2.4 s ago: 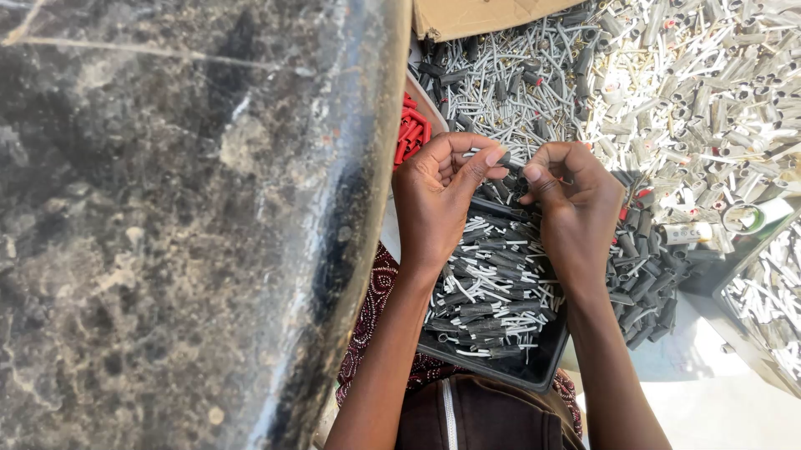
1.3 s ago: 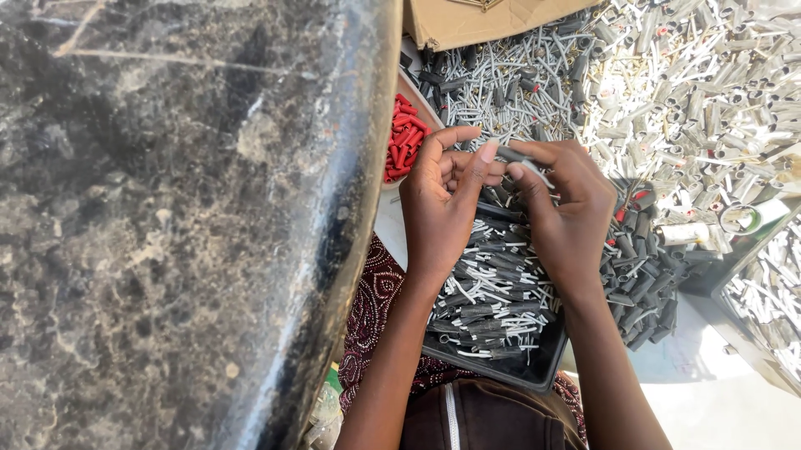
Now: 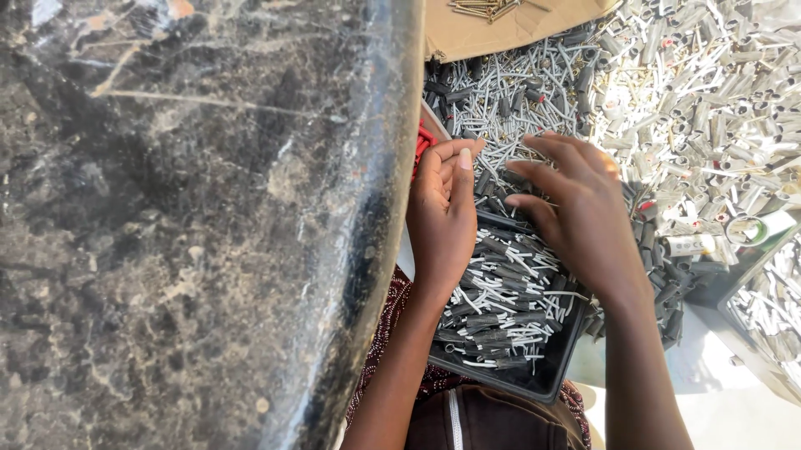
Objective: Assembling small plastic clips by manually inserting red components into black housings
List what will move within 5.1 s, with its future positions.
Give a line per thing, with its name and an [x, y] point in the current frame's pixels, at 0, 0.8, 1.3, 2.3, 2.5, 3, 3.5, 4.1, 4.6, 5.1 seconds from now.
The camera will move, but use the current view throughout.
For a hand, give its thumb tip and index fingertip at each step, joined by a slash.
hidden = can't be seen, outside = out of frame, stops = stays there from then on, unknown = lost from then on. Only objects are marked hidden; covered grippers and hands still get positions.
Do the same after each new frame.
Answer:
black tubular housing: hidden hidden [471, 191] [496, 179] [463, 164] [474, 169] [488, 182] [496, 175] [481, 166] [495, 167]
small red plastic insert: hidden hidden [475, 177] [510, 184] [523, 183] [587, 167] [451, 114] hidden hidden hidden
left hand: [464, 159]/[473, 147] [449, 156]/[466, 143] [429, 155]/[444, 140] [504, 165]/[500, 155] [484, 159]/[478, 149] [494, 166]/[493, 145] [497, 187]/[490, 177] [519, 175]/[500, 170] [499, 162]/[481, 155] [488, 158]/[482, 155]
right hand: [504, 198]/[508, 167] [471, 202]/[477, 177] [502, 165]/[510, 151] [502, 186]/[514, 178] [517, 188]/[526, 182] [606, 165]/[598, 188] [457, 126]/[461, 88] [584, 153]/[579, 144] [548, 174]/[557, 177] [565, 148]/[571, 148]

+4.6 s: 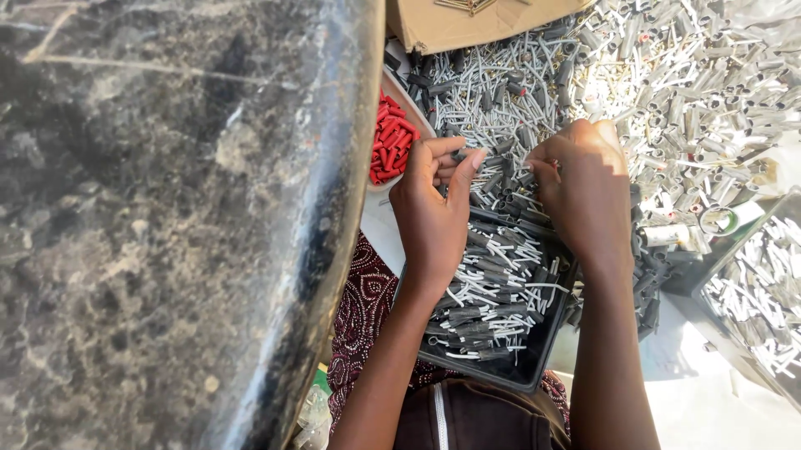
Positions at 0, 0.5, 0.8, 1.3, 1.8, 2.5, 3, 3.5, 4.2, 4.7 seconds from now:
black tubular housing: [461, 155] [474, 156] [478, 163] [470, 163] [469, 160] [468, 150] [466, 152] [468, 154] [477, 155] [475, 154]
left hand: [479, 151]/[462, 145] [467, 147]/[462, 144] [469, 147]/[462, 153] [455, 145]/[461, 147] [453, 137]/[458, 143] [451, 147]/[458, 144] [452, 145]/[460, 140] [451, 146]/[460, 140] [461, 150]/[466, 145] [457, 150]/[465, 144]
right hand: [528, 165]/[537, 168] [542, 136]/[548, 136] [525, 139]/[532, 141] [492, 156]/[499, 160] [492, 159]/[498, 159] [509, 146]/[525, 154] [493, 168]/[513, 165] [489, 168]/[503, 169] [525, 150]/[521, 168] [513, 158]/[516, 166]

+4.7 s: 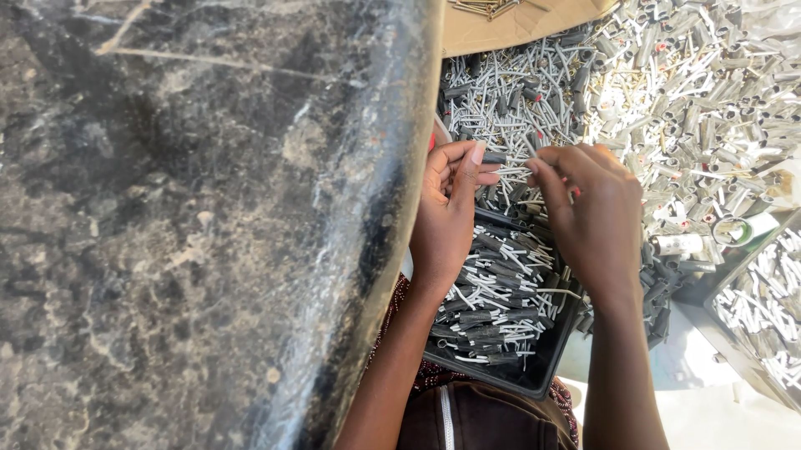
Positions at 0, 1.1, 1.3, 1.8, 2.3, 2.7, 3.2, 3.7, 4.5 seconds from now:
left hand: [474, 154]/[482, 148] [474, 153]/[481, 148] [473, 152]/[480, 146] [480, 155]/[489, 150] [469, 152]/[481, 143] [468, 150]/[479, 141] [462, 149]/[474, 143] [476, 152]/[487, 147] [488, 159]/[501, 154]
right hand: [530, 163]/[532, 171] [536, 156]/[555, 142] [532, 154]/[551, 150] [507, 165]/[529, 173] [510, 174]/[518, 170] [506, 178]/[515, 174] [540, 179]/[536, 181] [528, 183]/[524, 185] [558, 183]/[536, 177]

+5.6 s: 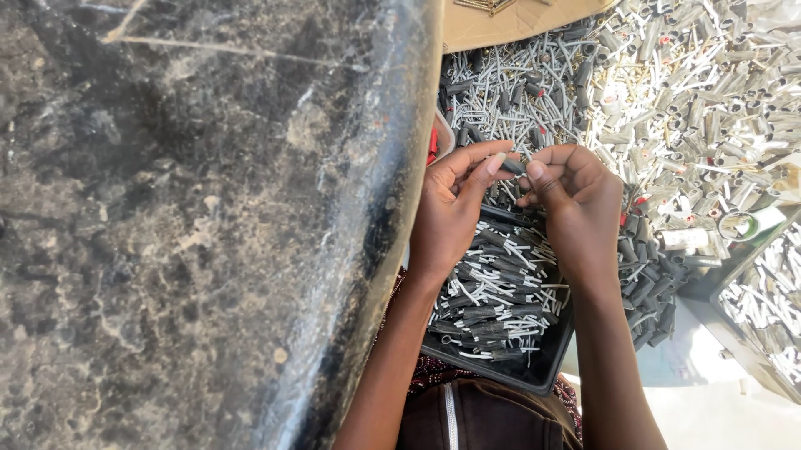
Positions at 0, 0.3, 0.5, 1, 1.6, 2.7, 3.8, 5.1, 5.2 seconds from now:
black tubular housing: [512, 166] [502, 155] [497, 155] [500, 155] [501, 158] [501, 149] [495, 156] [497, 164] [497, 163]
thin white plastic stick: [527, 172] [522, 158] [523, 158] [526, 159] [524, 163] [553, 154] [546, 157] [519, 176] [520, 176]
left hand: [500, 156]/[512, 142] [484, 147]/[500, 131] [477, 145]/[485, 122] [482, 146]/[490, 142] [483, 147]/[492, 141] [479, 148]/[484, 143] [471, 146]/[481, 145] [480, 150]/[488, 142] [480, 150]/[489, 143]
right hand: [529, 161]/[529, 162] [532, 149]/[532, 155] [558, 147]/[558, 152] [538, 152]/[541, 157] [533, 156]/[540, 159] [568, 162]/[566, 157] [567, 156]/[560, 157] [534, 182]/[527, 181] [534, 182]/[527, 181]

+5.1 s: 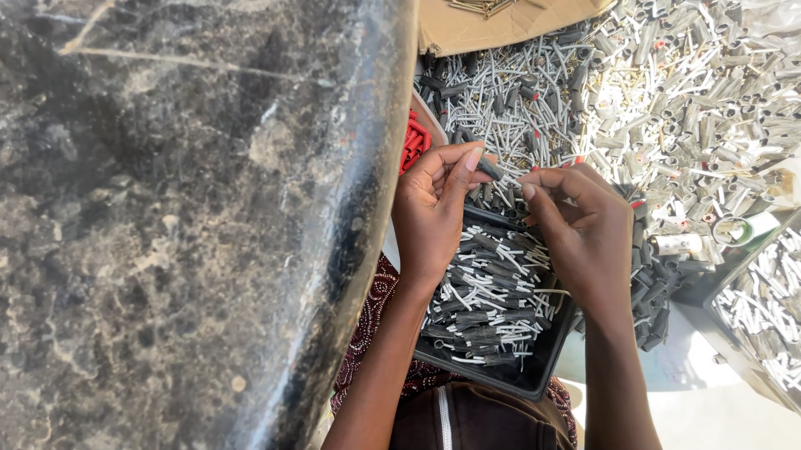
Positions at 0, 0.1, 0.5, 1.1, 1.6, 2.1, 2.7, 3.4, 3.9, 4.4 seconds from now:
black tubular housing: [489, 169] [490, 168] [494, 168] [497, 165] [497, 162] [498, 168] [499, 166] [523, 175] [555, 219] hidden
thin white plastic stick: [512, 181] [513, 181] [513, 181] [517, 175] [516, 174] [515, 182] [512, 186] [535, 191] hidden hidden
left hand: [472, 155]/[481, 147] [473, 155]/[482, 148] [478, 153]/[491, 147] [482, 154]/[488, 148] [479, 151]/[477, 124] [483, 153]/[488, 146] [487, 150]/[496, 144] [492, 154]/[482, 108] [448, 134]/[479, 123] [437, 135]/[465, 126]
right hand: [527, 187]/[520, 187] [527, 187]/[520, 186] [527, 186]/[524, 182] [533, 177]/[531, 169] [528, 177]/[528, 170] [521, 185]/[522, 189] [522, 190]/[527, 195] [544, 191]/[544, 186] [552, 249]/[554, 232] [511, 254]/[496, 231]

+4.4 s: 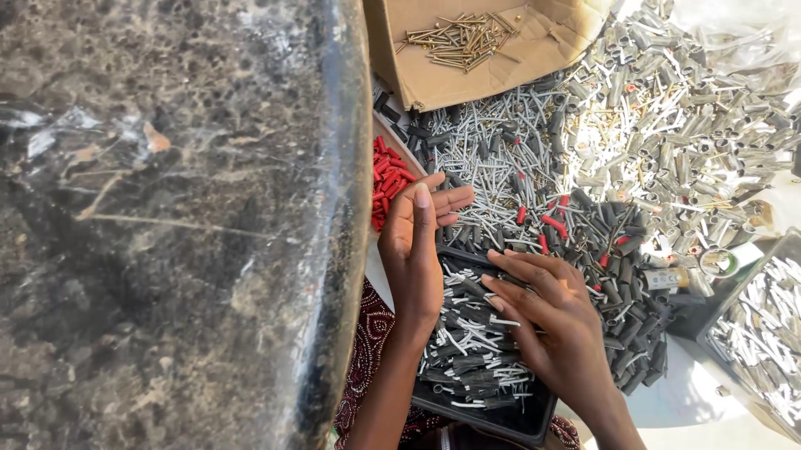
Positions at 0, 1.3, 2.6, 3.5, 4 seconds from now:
left hand: [420, 193]/[447, 180] [441, 198]/[460, 219] [453, 202]/[457, 202] stops
right hand: [498, 300]/[482, 278] [479, 133]/[483, 128] [573, 221]/[582, 230] [631, 189]/[632, 173] [577, 166]/[585, 197]

